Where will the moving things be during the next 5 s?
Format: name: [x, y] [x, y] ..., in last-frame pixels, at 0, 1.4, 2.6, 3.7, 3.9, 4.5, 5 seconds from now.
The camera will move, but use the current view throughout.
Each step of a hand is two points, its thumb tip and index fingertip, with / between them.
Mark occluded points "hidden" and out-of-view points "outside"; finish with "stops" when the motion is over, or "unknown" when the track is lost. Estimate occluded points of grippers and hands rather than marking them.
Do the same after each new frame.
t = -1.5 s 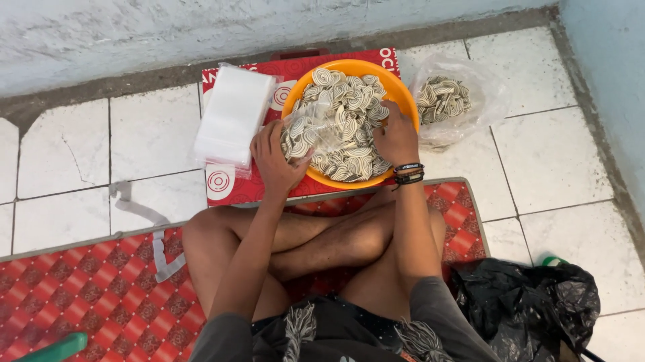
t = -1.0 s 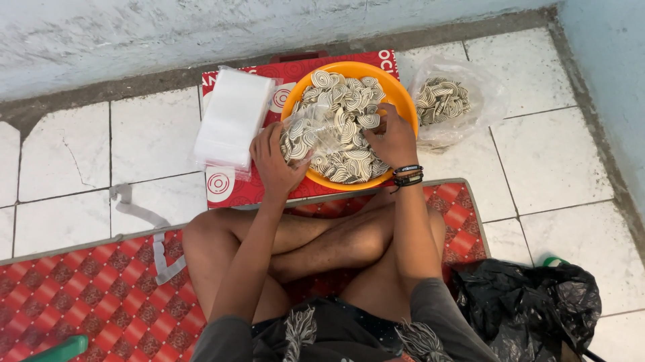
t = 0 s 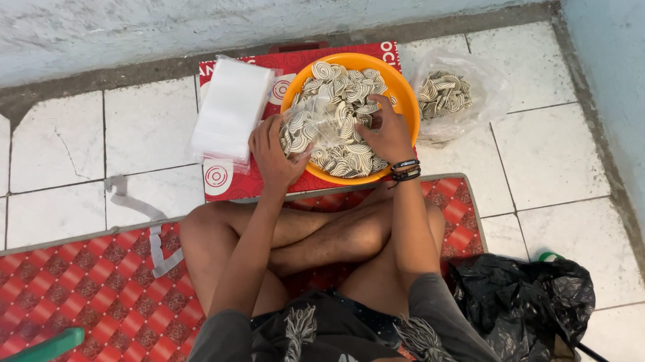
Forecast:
handful of spiral crackers: [366, 116] [354, 114] [326, 122] hidden hidden hidden hidden
right hand: [358, 128]/[372, 100] [354, 119]/[366, 101] [334, 123]/[338, 118] [345, 122]/[333, 120] [335, 129]/[321, 127] [338, 129]/[322, 127] [370, 116]/[374, 105]

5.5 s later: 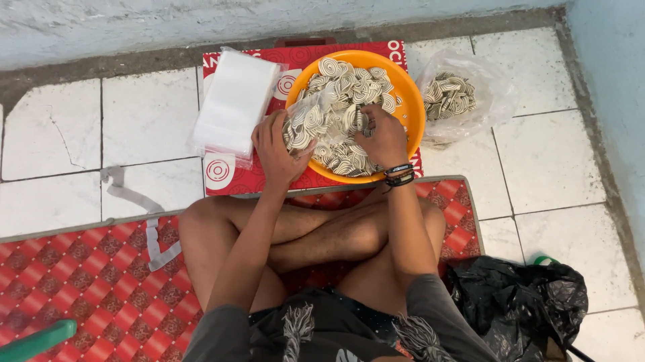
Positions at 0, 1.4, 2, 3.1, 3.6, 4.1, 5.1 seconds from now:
handful of spiral crackers: [365, 124] [370, 129] [380, 121] [358, 114] [332, 126] hidden hidden
right hand: [358, 136]/[363, 114] [358, 138]/[367, 121] [379, 123]/[376, 109] [363, 117]/[373, 104] [348, 119]/[350, 110] [348, 127]/[330, 125] [345, 130]/[335, 131]

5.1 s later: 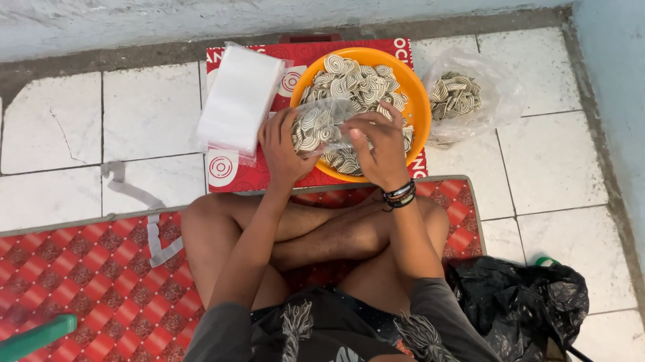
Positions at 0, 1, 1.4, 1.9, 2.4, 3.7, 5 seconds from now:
clear zip bag of spiral crackers: [316, 126] [341, 130] [362, 156] [359, 155] [356, 156] [357, 156] [339, 159]
left hand: [327, 142]/[296, 110] [328, 152]/[317, 106] [363, 158]/[359, 137] [365, 138]/[364, 123] [352, 133]/[352, 131] [340, 135]/[336, 130] [346, 137]/[338, 141]
right hand: [353, 127]/[342, 128] [395, 130]/[380, 106] [372, 128]/[373, 115] [377, 123]/[374, 129] [373, 130]/[374, 126] [377, 124]/[384, 136] [350, 152]/[352, 147]

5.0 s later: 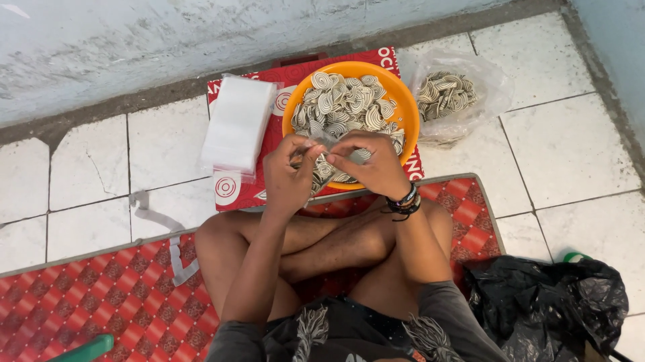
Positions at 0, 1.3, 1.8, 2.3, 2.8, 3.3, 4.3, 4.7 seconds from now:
clear zip bag of spiral crackers: [319, 167] [317, 180] [316, 179] [320, 181] [328, 183] [326, 200] [275, 43] [329, 48]
left hand: [323, 145]/[317, 149] [314, 144]/[313, 154] [303, 140]/[304, 151] [318, 163]/[302, 159] [313, 174]/[303, 165] [307, 183]/[308, 171] [228, 27]/[223, 23] [297, 55]/[292, 45]
right hand: [330, 159]/[331, 154] [334, 161]/[334, 162] [334, 160]/[333, 161] [334, 162]/[333, 161] [324, 162]/[324, 164] [316, 173]/[313, 173] [394, 101]/[395, 87] [397, 94]/[396, 84]

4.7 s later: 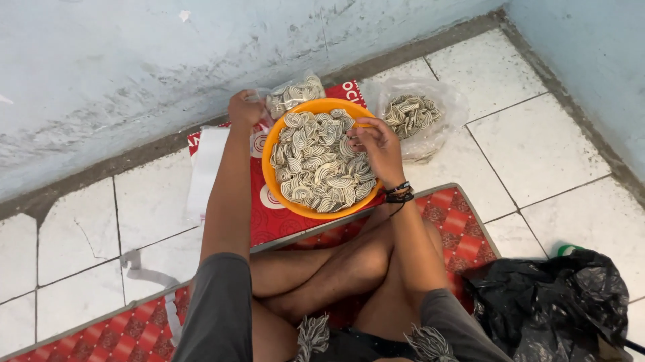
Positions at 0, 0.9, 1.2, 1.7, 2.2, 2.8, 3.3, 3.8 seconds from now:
clear zip bag of spiral crackers: [289, 97] [306, 92] stops
stack of empty plastic bags: [211, 175] [211, 175] [211, 175] [211, 175] [227, 162] [226, 155] stops
left hand: [264, 101]/[259, 93] [281, 107]/[272, 86] [272, 104]/[251, 80] [245, 226]/[209, 194] [226, 208]/[207, 206] [240, 196]/[233, 175] [233, 190]/[235, 191] [235, 195]/[237, 197]
right hand: [360, 129]/[358, 120] [357, 133]/[356, 123] [355, 135]/[354, 125] [345, 144]/[342, 132] [343, 146]/[338, 134] stops

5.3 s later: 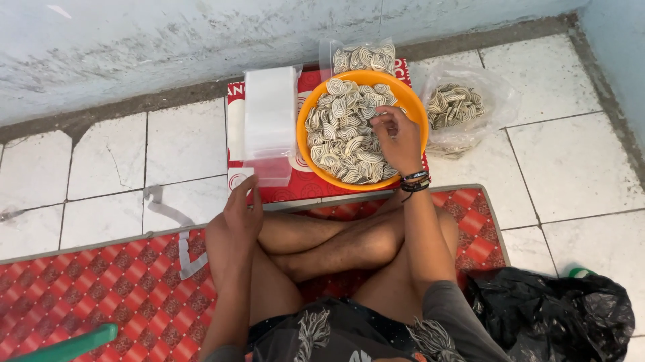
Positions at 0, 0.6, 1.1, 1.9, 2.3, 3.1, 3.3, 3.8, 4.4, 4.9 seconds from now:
empty clear zip bag: [268, 143] [246, 189] [327, 136] [333, 129] [328, 127] [323, 155] [325, 157] [348, 151] [340, 145] [344, 143]
left hand: [253, 199]/[248, 181] [221, 199]/[215, 198] [330, 169]/[311, 152] [353, 151]/[330, 115] [357, 148]/[306, 97] [359, 180]/[375, 126] [362, 184]/[374, 125] [355, 173]/[350, 114] [333, 170]/[342, 125] [301, 168]/[322, 141]
right hand: [378, 123]/[376, 111] [377, 127]/[374, 115] [353, 144]/[343, 132] [360, 135]/[348, 142] [357, 140]/[343, 139] [354, 161]/[354, 167] [362, 157]/[356, 160] [358, 142]/[370, 139] [361, 143]/[351, 138] [366, 154]/[363, 133]

